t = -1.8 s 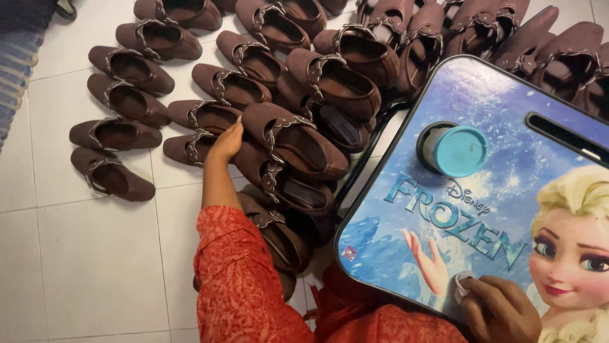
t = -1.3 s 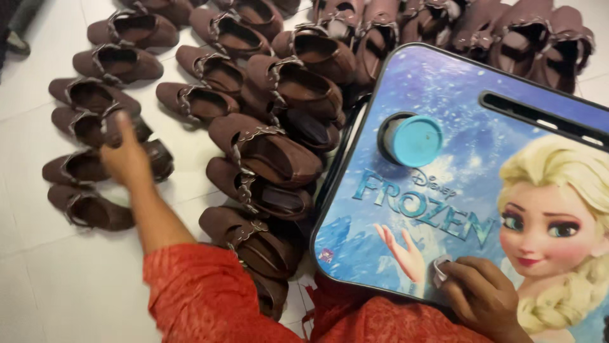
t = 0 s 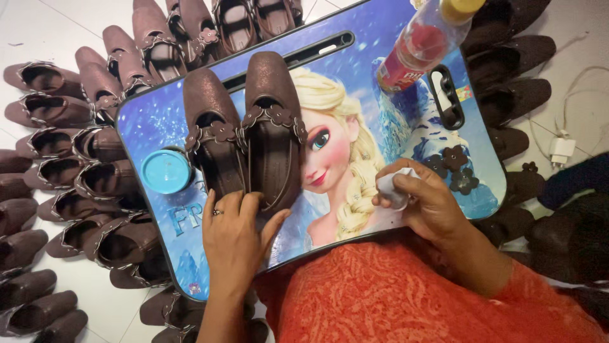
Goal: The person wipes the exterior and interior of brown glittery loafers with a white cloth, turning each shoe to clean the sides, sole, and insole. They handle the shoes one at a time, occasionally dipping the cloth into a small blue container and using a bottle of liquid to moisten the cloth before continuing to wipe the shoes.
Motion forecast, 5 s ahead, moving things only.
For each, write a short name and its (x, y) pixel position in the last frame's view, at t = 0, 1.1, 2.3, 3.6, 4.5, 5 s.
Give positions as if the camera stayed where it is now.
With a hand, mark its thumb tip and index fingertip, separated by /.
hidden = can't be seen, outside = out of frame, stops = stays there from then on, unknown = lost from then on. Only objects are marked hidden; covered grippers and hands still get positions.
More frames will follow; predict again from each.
brown glittery loafer with flower strap: (273, 129) (271, 139) (271, 140) (305, 156) (305, 150) (302, 152)
small white cloth: (396, 187) (429, 128) (520, 83) hidden hidden (299, 210)
plastic bottle with red label and yellow cap: (425, 40) (425, 40) (456, 86) (430, 39) stops
left hand: (287, 214)/(259, 200) (317, 196)/(313, 185) (288, 198)/(269, 191) (330, 229)/(271, 201) (324, 226)/(274, 200) (324, 225)/(263, 199)
right hand: (403, 176)/(387, 177) (417, 139)/(413, 126) (548, 33)/(546, 28) unknown

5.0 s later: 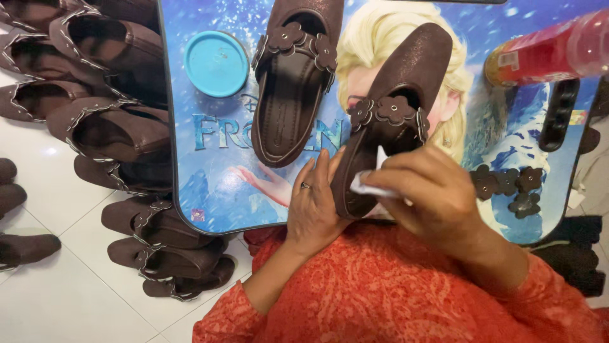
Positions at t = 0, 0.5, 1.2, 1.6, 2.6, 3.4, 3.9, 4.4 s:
brown glittery loafer with flower strap: (392, 116) (390, 117) (382, 139) (377, 149) stops
small white cloth: (373, 183) (358, 201) (409, 195) (446, 99) (419, 118) hidden hidden (427, 70)
left hand: (367, 201)/(323, 152) (365, 202)/(318, 146) (362, 220)/(328, 166) (358, 224)/(325, 174) (361, 241)/(325, 174) (360, 234)/(325, 176) stops
right hand: (369, 195)/(360, 182) (369, 204)/(359, 192) (417, 184)/(411, 172) (434, 105)/(436, 88) (400, 125)/(417, 103) (407, 105)/(407, 90) (423, 62)/(425, 54) (430, 73)/(435, 65)

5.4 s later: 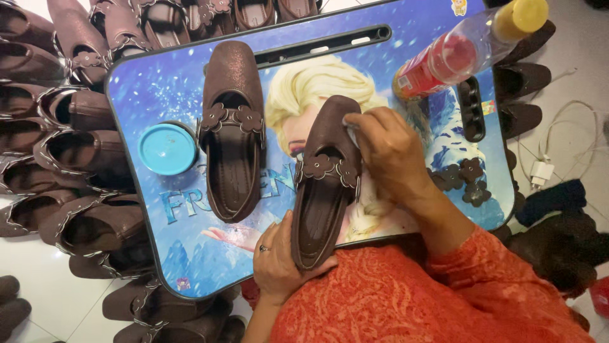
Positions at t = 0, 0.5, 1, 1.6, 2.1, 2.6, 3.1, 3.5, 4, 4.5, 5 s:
brown glittery loafer with flower strap: (325, 179) (332, 187) (337, 190) (345, 221) (353, 219) (355, 219) (364, 229) (360, 229) (358, 230) (360, 227) (351, 223)
small white cloth: (351, 128) (381, 128) (360, 140) (329, 179) (349, 166) (372, 152) (409, 140) (383, 149) (377, 182) (384, 178) (368, 185)
left hand: (340, 258)/(286, 216) (333, 279)/(305, 225) (292, 170)/(283, 143) (287, 155)/(324, 124) (305, 157)/(344, 144) (307, 158)/(346, 144) (325, 179)/(357, 151) (319, 180)/(350, 152) (308, 177)/(356, 148) (308, 178)/(354, 154) (307, 175)/(343, 154)
right hand: (358, 132)/(350, 120) (383, 120)/(379, 110) (361, 135)/(351, 128) (345, 178)/(339, 166) (345, 184)/(339, 177) (363, 164)/(359, 157) (387, 160)/(384, 153) (371, 157)/(369, 147) (367, 182)/(367, 177) (367, 166)/(370, 157) (355, 181)/(353, 169)

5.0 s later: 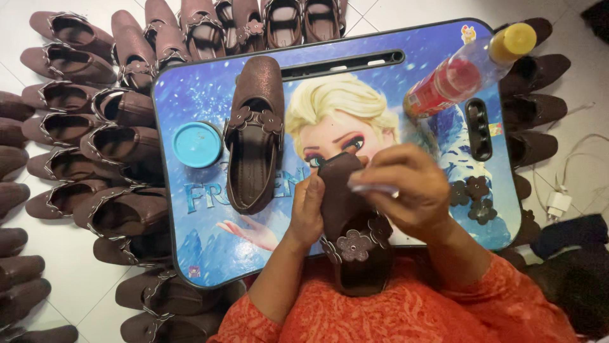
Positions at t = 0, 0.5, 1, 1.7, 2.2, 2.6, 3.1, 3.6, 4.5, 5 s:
brown glittery loafer with flower strap: (354, 226) (335, 213) (337, 212) (329, 218) (330, 224) (336, 221) (342, 221) (343, 212) (346, 219) (347, 219)
small white cloth: (371, 189) (546, 82) (502, 45) (523, 136) (509, 93) (485, 74) (389, 186) (332, 224) (391, 192) (368, 175)
plastic bottle with red label and yellow cap: (463, 74) (463, 74) (463, 80) (515, 99) (438, 95) (424, 82) stops
left hand: (316, 176)/(351, 162) (295, 161)/(310, 147) (304, 163)/(310, 145) (280, 167)/(301, 155) (272, 167)/(304, 153) (299, 167)/(308, 149) (295, 161)/(314, 153) (292, 160)/(306, 150) (330, 168)/(320, 147) (310, 176)/(318, 139)
right hand: (359, 184)/(358, 172) (550, 67)/(549, 52) (508, 42)/(510, 31) (563, 96)/(538, 87) (479, 98)/(497, 73) (492, 109)/(483, 85) (387, 187)/(384, 174) (341, 245)/(329, 227) (369, 193)/(371, 180) (351, 177)/(346, 163)

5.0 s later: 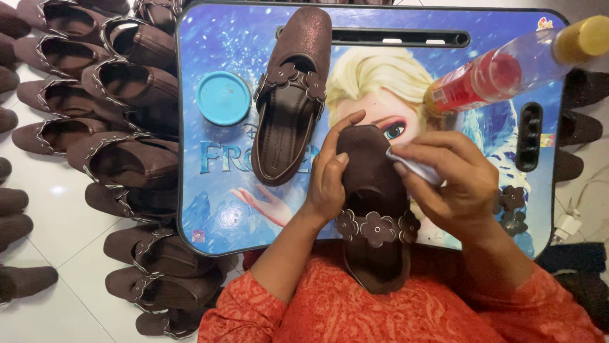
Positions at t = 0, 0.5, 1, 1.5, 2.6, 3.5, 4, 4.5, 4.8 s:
small white cloth: (415, 167) (401, 108) (377, 149) (421, 144) (416, 140) (405, 162) (406, 165) (386, 177) (412, 145)
left hand: (344, 156)/(359, 118) (361, 159)/(370, 136) (354, 156)/(366, 131) (357, 147)/(373, 134) (356, 139)/(361, 129) (359, 164)/(362, 122) (364, 164)/(361, 118) (358, 161)/(362, 121) (364, 148)/(366, 129)
right hand: (393, 165)/(393, 149) (385, 104)/(387, 91) (375, 162)/(367, 135) (408, 163)/(406, 144) (415, 164)/(405, 146) (402, 166)/(399, 151) (400, 168)/(397, 153) (384, 184)/(380, 170) (400, 142)/(404, 129)

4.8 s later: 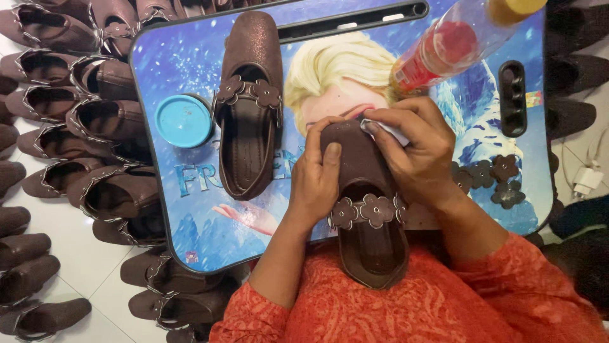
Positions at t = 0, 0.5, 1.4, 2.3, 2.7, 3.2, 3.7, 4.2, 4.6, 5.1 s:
brown glittery loafer with flower strap: (365, 202) (360, 205) (373, 191) (344, 137) (359, 142) (356, 145) (345, 141) (314, 141) stops
small white cloth: (383, 131) (434, 184) (443, 223) hidden hidden (376, 195) (363, 183) (329, 189) (326, 197) (326, 172)
left hand: (331, 144)/(335, 122) (329, 145)/(329, 127) (357, 118)/(352, 101) (365, 242)/(299, 201) (357, 237)/(315, 177) (358, 239)/(311, 188) (352, 242)/(311, 225) (293, 233)/(293, 212) stops
right hand: (371, 129)/(372, 116) (422, 188)/(416, 180) (428, 223)/(433, 211) (345, 158)/(340, 153) (342, 226)/(333, 222) (392, 212)/(381, 204) (363, 201)/(365, 178) (336, 201)/(326, 189) (338, 202)/(329, 190) (331, 201)/(321, 187)

